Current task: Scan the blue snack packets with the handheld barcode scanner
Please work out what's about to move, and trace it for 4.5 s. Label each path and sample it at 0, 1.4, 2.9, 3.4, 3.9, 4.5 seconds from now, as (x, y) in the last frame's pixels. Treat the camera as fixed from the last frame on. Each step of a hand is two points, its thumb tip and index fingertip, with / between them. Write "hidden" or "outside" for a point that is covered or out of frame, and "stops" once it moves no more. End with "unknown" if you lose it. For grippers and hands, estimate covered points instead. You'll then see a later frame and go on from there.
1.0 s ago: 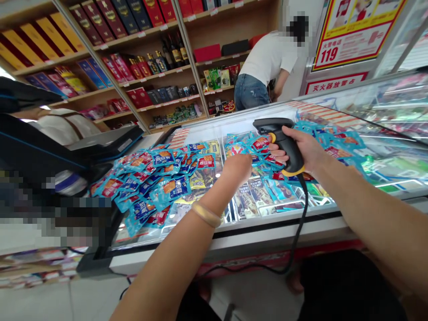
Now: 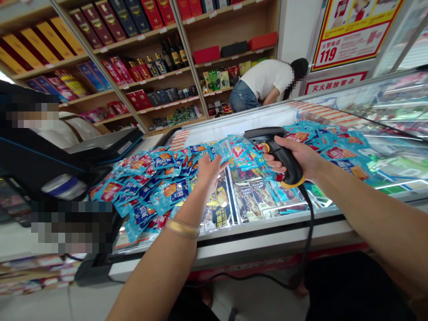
black and yellow barcode scanner: (278, 152) (258, 150) (284, 146) (282, 147) (236, 161) (240, 159)
blue snack packet: hidden hidden (231, 148) (228, 147) (149, 171) hidden
left hand: (224, 156)/(223, 152) (212, 166)/(206, 147) (232, 150)/(219, 161) (230, 151)/(227, 146) (160, 175)/(172, 161) (181, 185)/(180, 164)
right hand: (271, 139)/(268, 148) (252, 137)/(248, 146) (278, 133)/(275, 144) (276, 135)/(273, 144) (228, 149)/(228, 159) (233, 146)/(231, 154)

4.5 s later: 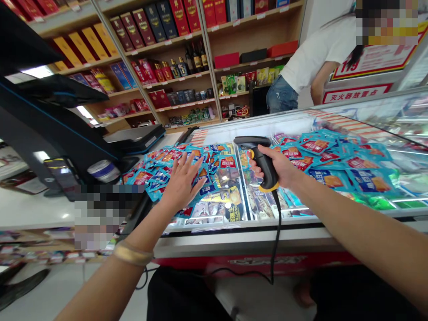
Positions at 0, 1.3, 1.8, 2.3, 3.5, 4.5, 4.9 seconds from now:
black and yellow barcode scanner: (261, 159) (325, 142) (319, 146) (317, 147) (260, 166) (312, 145) (311, 146)
blue snack packet: hidden (274, 154) (264, 141) hidden (202, 205) stops
left hand: (205, 178)/(204, 159) (267, 167)/(272, 164) (256, 154)/(255, 156) unknown
right hand: (256, 146)/(254, 153) (322, 128)/(314, 138) (315, 132)/(312, 143) (312, 134)/(308, 144) (254, 155)/(252, 162) (305, 133)/(302, 141) (307, 133)/(302, 141)

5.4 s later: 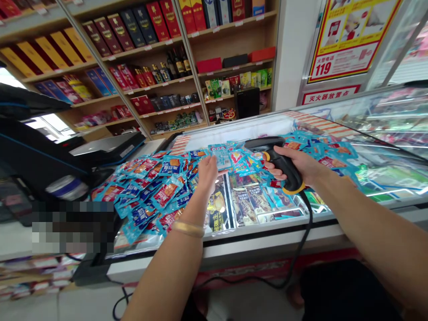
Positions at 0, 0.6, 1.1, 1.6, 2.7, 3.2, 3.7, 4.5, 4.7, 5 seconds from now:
black and yellow barcode scanner: (278, 160) (276, 161) (242, 176) (260, 159) (298, 151) (295, 154) (288, 155) (225, 178) (254, 156) (306, 144)
blue snack packet: (235, 159) (221, 153) hidden hidden hidden hidden hidden hidden hidden hidden
right hand: (270, 149)/(268, 157) (268, 151)/(266, 160) (233, 165)/(231, 175) (253, 147)/(250, 157) (292, 138)/(288, 147) (289, 142)/(284, 151) (281, 143)/(278, 152) (216, 167)/(214, 177) (248, 145)/(243, 156) (300, 132)/(294, 143)

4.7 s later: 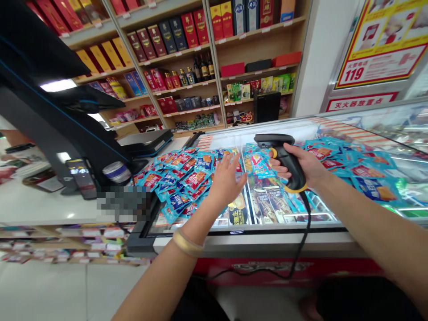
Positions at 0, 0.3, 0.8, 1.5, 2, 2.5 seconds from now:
black and yellow barcode scanner: (286, 156) (340, 148) (336, 154) (321, 155) (310, 162) (298, 158)
blue snack packet: hidden hidden (300, 176) (256, 157) (257, 154) (244, 144)
left hand: (244, 174)/(240, 156) (313, 190)/(299, 157) (323, 197)/(324, 171) (256, 152)/(261, 158) (263, 156)/(259, 156) (242, 148)/(243, 139)
right hand: (280, 146)/(275, 155) (334, 136)/(327, 147) (331, 144)/(324, 149) (317, 144)/(310, 151) (304, 153)/(299, 160) (293, 147)/(288, 154)

